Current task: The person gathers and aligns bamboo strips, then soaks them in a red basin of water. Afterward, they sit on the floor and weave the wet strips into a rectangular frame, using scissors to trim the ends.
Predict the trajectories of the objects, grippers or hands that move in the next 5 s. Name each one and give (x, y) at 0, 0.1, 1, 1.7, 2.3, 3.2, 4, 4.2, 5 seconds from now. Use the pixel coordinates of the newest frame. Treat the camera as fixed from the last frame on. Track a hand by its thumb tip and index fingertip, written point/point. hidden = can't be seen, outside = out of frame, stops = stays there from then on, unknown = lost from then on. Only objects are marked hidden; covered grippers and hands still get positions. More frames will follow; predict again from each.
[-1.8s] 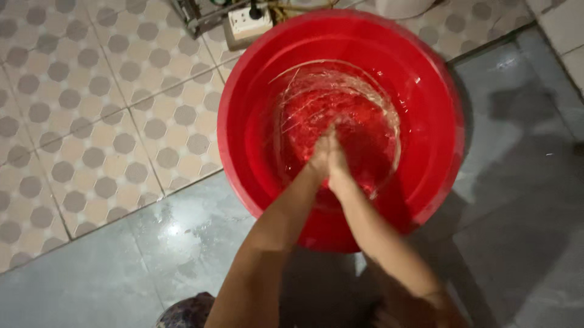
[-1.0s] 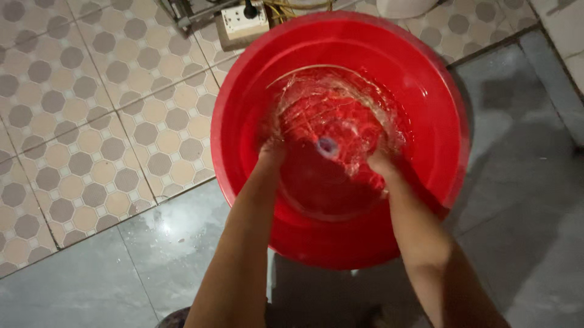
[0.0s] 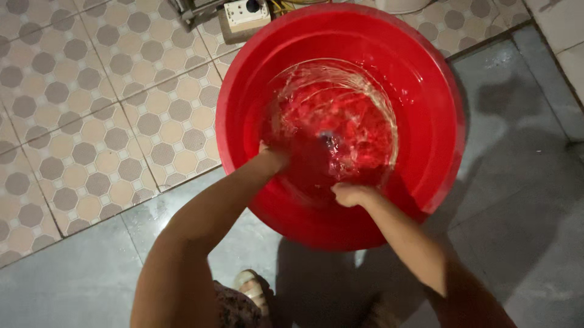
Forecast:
left hand: (285, 166)/(293, 145) (287, 172)/(289, 154) (327, 129)/(320, 126) (382, 189)/(382, 123) outside/(423, 242) unknown
right hand: (339, 195)/(333, 190) (340, 196)/(339, 196) (364, 135)/(362, 135) (392, 163)/(378, 142) (386, 220)/(387, 162) unknown

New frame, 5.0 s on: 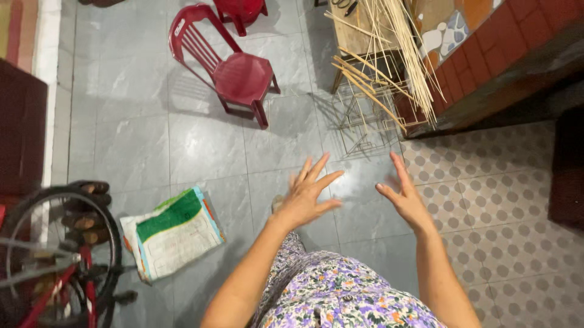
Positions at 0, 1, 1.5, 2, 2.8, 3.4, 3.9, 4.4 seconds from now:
left hand: (342, 205)/(337, 172) (335, 60)/(341, 45) (323, 34)/(323, 26) outside outside outside outside outside
right hand: (376, 189)/(393, 157) (375, 71)/(382, 63) (354, 39)/(357, 34) outside outside outside outside outside

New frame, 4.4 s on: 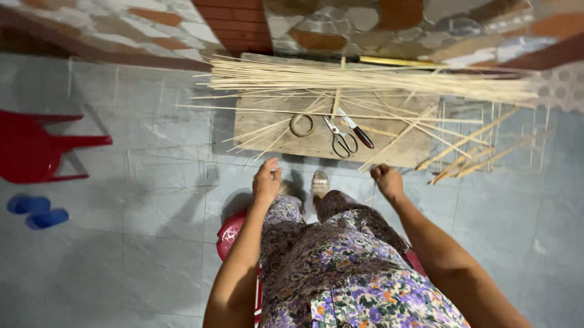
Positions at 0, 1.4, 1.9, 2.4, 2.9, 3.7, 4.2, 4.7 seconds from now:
small bundle of short bamboo sticks: (398, 138) (398, 138) (398, 138) (385, 161) (370, 142) (339, 126) (333, 136) (333, 136)
single long bamboo strip: (328, 115) (328, 115) (328, 115) (328, 115) (303, 103) (300, 101) (289, 105) hidden
left hand: (280, 171)/(276, 161) (280, 173)/(281, 170) (285, 137)/(289, 134) (275, 110)/(274, 101) (275, 106)/(276, 103) (274, 99)/(273, 96) (266, 118)/(267, 112) (268, 138)/(266, 127)
right hand: (372, 164)/(371, 172) (353, 175)/(353, 176) (366, 165)/(370, 168) (375, 165)/(369, 166) (359, 150)/(351, 153) (307, 142)/(301, 142) (294, 159)/(289, 159) (292, 137)/(296, 131)

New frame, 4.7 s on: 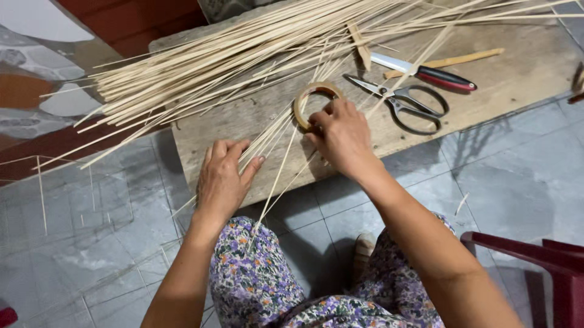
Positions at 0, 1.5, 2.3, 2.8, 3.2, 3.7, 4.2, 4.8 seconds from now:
roll of brown tape: (318, 107) (500, 87) stops
small bundle of short bamboo sticks: (406, 77) (406, 77) (394, 100) (418, 108) (420, 156) (475, 170) (538, 125) (533, 90)
bunch of thin bamboo strips: (272, 135) (272, 124) (253, 125) (243, 124) (255, 133) (247, 145) stops
single thin bamboo strip: (310, 159) (310, 159) (310, 159) (310, 159) (310, 159) (351, 135) (340, 137) (333, 147)
left hand: (262, 158)/(248, 141) (257, 144)/(249, 144) (252, 144)/(235, 135) (242, 143)/(232, 136) (258, 150)/(242, 128) (301, 161)/(295, 157) (295, 158)/(288, 155) (301, 158)/(294, 153)
right hand: (310, 136)/(313, 120) (487, 90)/(492, 80) (361, 120)/(372, 118) (412, 116)/(414, 114) (423, 162)/(408, 143) (462, 188)/(457, 170) (537, 145)/(535, 137) (402, 129)/(399, 107)

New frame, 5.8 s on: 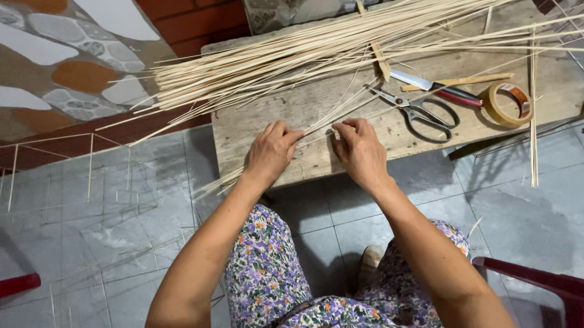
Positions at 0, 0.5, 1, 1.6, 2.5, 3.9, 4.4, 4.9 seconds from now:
bunch of thin bamboo strips: (304, 134) (320, 131) (317, 134) stops
bundle of long bamboo strips: (319, 47) (319, 47) (319, 47) (343, 30) (330, 39) (333, 70) (336, 51) (327, 45)
left hand: (296, 146)/(302, 134) (314, 135)/(314, 121) (281, 47)/(275, 32) (283, 43)/(280, 39) (285, 57)/(285, 56) (283, 97)/(278, 94) (283, 68)/(283, 59) (269, 62)/(266, 54)
right hand: (336, 142)/(335, 126) (332, 141)/(333, 119) (339, 142)/(334, 125) (339, 141)/(336, 126) (341, 137)/(337, 125) stops

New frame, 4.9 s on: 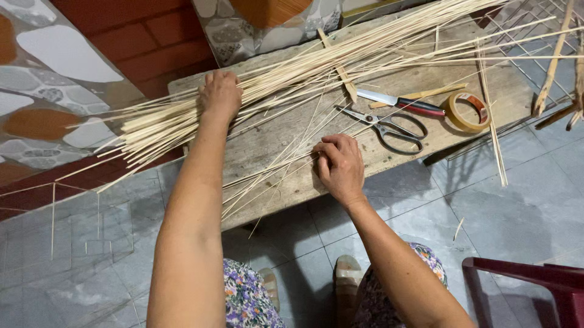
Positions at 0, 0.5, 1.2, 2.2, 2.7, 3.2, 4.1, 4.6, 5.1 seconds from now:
left hand: (239, 91)/(235, 84) (241, 69)/(235, 67) (196, 41)/(196, 48) (219, 94)/(211, 80) (210, 87)/(208, 79) (216, 79)/(211, 78) (211, 88)/(203, 80) (221, 86)/(215, 79) (223, 78)/(215, 66)

